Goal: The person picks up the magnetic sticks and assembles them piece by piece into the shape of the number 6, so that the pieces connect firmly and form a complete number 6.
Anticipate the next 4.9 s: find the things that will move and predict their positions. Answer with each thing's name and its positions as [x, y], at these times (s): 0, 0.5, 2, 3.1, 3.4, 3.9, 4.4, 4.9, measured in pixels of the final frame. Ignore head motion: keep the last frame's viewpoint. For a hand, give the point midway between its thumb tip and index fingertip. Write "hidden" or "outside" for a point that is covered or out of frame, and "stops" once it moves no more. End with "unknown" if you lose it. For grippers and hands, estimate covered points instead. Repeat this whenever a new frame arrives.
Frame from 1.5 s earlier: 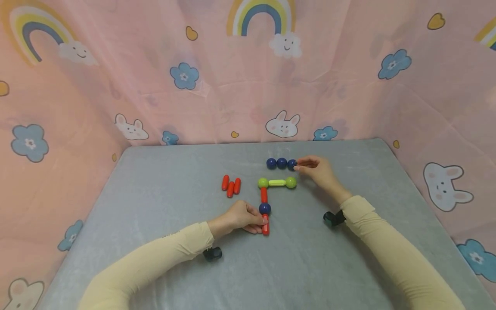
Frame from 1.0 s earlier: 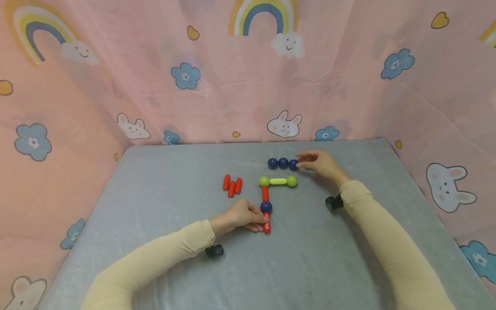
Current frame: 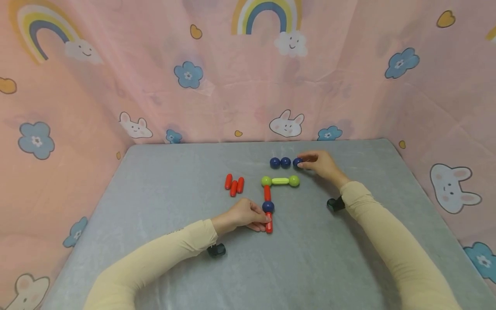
blue magnetic ball: [298, 163] [304, 164] [270, 235] stops
left hand: [276, 221] [276, 220] [275, 217] [275, 217] [274, 219] [270, 223] [271, 229] [273, 232]
right hand: [304, 160] [310, 162] [278, 234] [278, 232] [278, 233] [279, 231] [285, 197] [267, 180]

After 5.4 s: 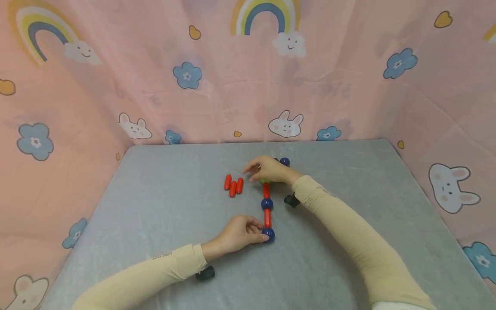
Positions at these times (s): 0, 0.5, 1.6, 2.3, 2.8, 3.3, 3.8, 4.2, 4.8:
red magnetic stick: [239, 185] [239, 185] [240, 187] [246, 183] [269, 184] [285, 199] [284, 204] stops
right hand: [253, 177] [246, 181] [250, 186] [256, 183] [280, 186] [293, 200] [293, 204] stops

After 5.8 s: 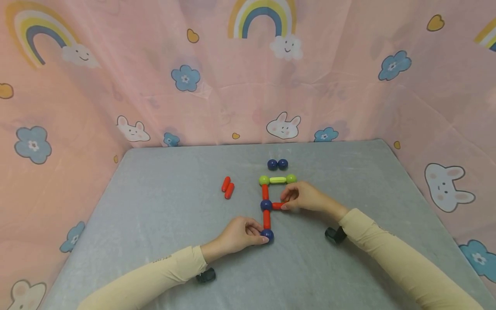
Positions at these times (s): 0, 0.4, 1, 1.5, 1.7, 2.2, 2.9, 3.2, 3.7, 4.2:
red magnetic stick: [229, 191] [229, 191] [229, 191] [229, 191] [229, 191] [229, 191] [229, 191] [229, 190] [230, 183] [251, 179]
right hand: [288, 203] [280, 189] [253, 175] [240, 181] [238, 184] [238, 188] [239, 190] [239, 188] [242, 183] [261, 181]

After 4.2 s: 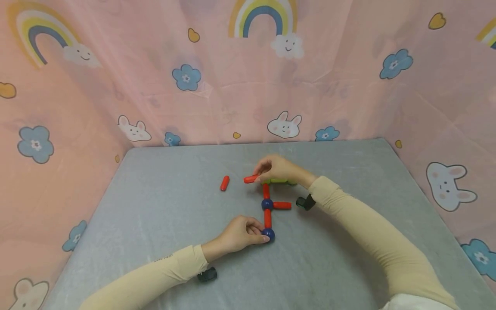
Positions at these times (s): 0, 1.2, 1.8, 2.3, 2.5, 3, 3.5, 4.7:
red magnetic stick: [252, 178] [287, 230] [285, 234] stops
left hand: [273, 235] [274, 235] [273, 235] [274, 235] [274, 235] [273, 236] [274, 236] [275, 210]
right hand: [262, 180] [295, 230] [293, 234] [293, 236] [293, 236] [292, 237] [293, 236] [299, 174]

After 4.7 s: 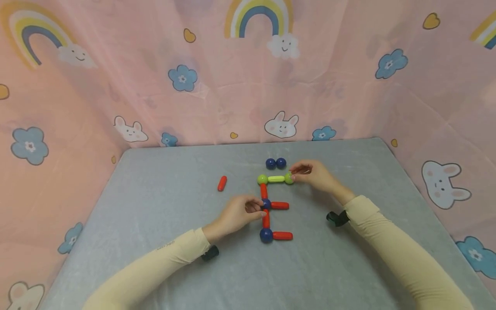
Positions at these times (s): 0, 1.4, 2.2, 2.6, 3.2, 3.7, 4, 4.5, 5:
blue magnetic ball: [281, 163] [280, 162] [291, 160] [298, 175] [298, 198] [296, 203] stops
left hand: [272, 210] [284, 205] stops
right hand: [297, 173] [285, 160] [296, 157] [303, 173] [303, 194] [302, 199] stops

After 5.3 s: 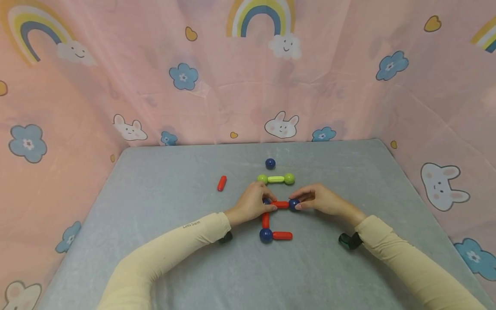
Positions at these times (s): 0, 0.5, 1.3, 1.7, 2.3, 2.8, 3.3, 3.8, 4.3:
red magnetic stick: [222, 183] [222, 183] [222, 183] [222, 183] [222, 183] [222, 183] [221, 184] [224, 183] [239, 179]
left hand: [284, 205] [283, 204] [272, 225] [271, 232] stops
right hand: [299, 202] [299, 202] [295, 195] [270, 177] [238, 174] [231, 179] [230, 184] [232, 183] [245, 180]

